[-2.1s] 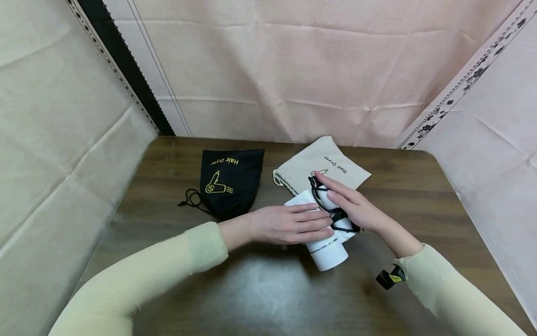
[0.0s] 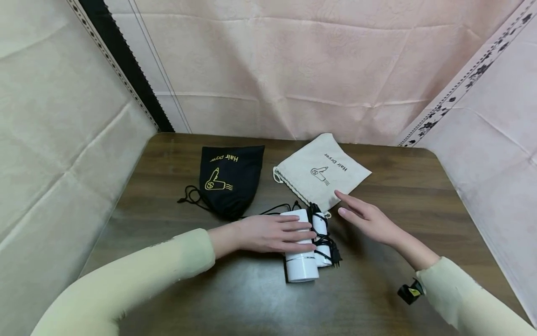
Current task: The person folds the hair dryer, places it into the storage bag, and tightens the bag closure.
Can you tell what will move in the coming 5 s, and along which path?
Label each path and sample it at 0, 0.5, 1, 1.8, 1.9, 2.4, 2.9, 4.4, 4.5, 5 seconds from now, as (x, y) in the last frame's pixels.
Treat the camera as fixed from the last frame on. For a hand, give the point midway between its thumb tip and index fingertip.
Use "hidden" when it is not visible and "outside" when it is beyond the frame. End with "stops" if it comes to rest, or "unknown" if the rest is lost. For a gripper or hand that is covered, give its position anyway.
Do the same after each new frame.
white folded hair dryer with black cord: (306, 243) (296, 239) (295, 239) (296, 239) (296, 238) (290, 232) (288, 229) (289, 220) (289, 218) (299, 212)
left hand: (300, 247) (285, 239) (284, 234) (297, 248) (295, 246) (282, 238) (279, 234) (275, 226) (276, 224) (284, 215)
right hand: (336, 202) (331, 194) (318, 187) (307, 188) (308, 191) (321, 194) (312, 195) (320, 186) stops

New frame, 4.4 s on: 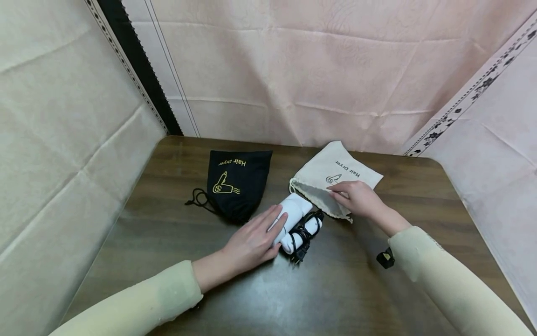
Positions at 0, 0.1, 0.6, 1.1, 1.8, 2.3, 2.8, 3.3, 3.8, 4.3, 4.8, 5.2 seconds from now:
white folded hair dryer with black cord: (295, 224) (296, 222) (306, 216) (308, 211) (309, 207) (308, 206) (309, 204) (309, 205) (306, 206) (301, 204) stops
left hand: (281, 230) (282, 228) (291, 219) (294, 212) (300, 207) (298, 203) (299, 198) (301, 197) (300, 205) (293, 198) stops
right hand: (326, 191) (326, 191) (327, 189) (327, 190) (325, 192) (323, 197) (321, 202) (318, 203) stops

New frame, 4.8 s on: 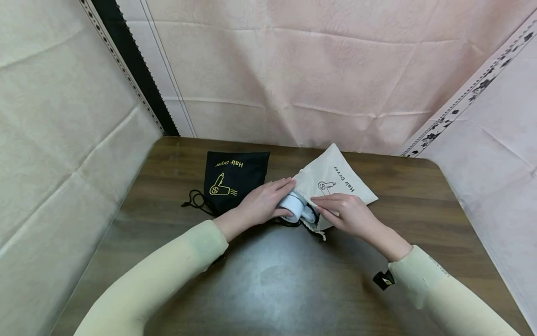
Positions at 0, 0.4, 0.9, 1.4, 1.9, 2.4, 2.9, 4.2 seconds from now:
white folded hair dryer with black cord: (299, 204) (298, 204) (302, 202) (300, 201) (299, 201) (299, 201) (299, 201) (319, 202)
left hand: (293, 198) (291, 199) (293, 197) (292, 194) (290, 193) (289, 193) (282, 194) (289, 196)
right hand: (313, 206) (313, 206) (316, 205) (320, 212) (318, 217) (319, 215) (332, 231) (358, 212)

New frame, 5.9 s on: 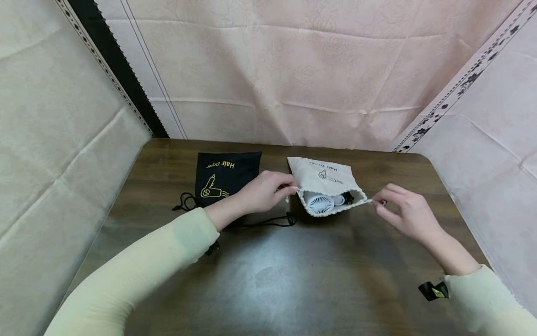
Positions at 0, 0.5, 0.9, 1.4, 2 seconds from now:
white folded hair dryer with black cord: (324, 201) (326, 184) hidden hidden hidden
left hand: (292, 194) (285, 174) (265, 181) (247, 188) (265, 185)
right hand: (375, 204) (399, 186) (413, 201) (423, 211) (393, 189)

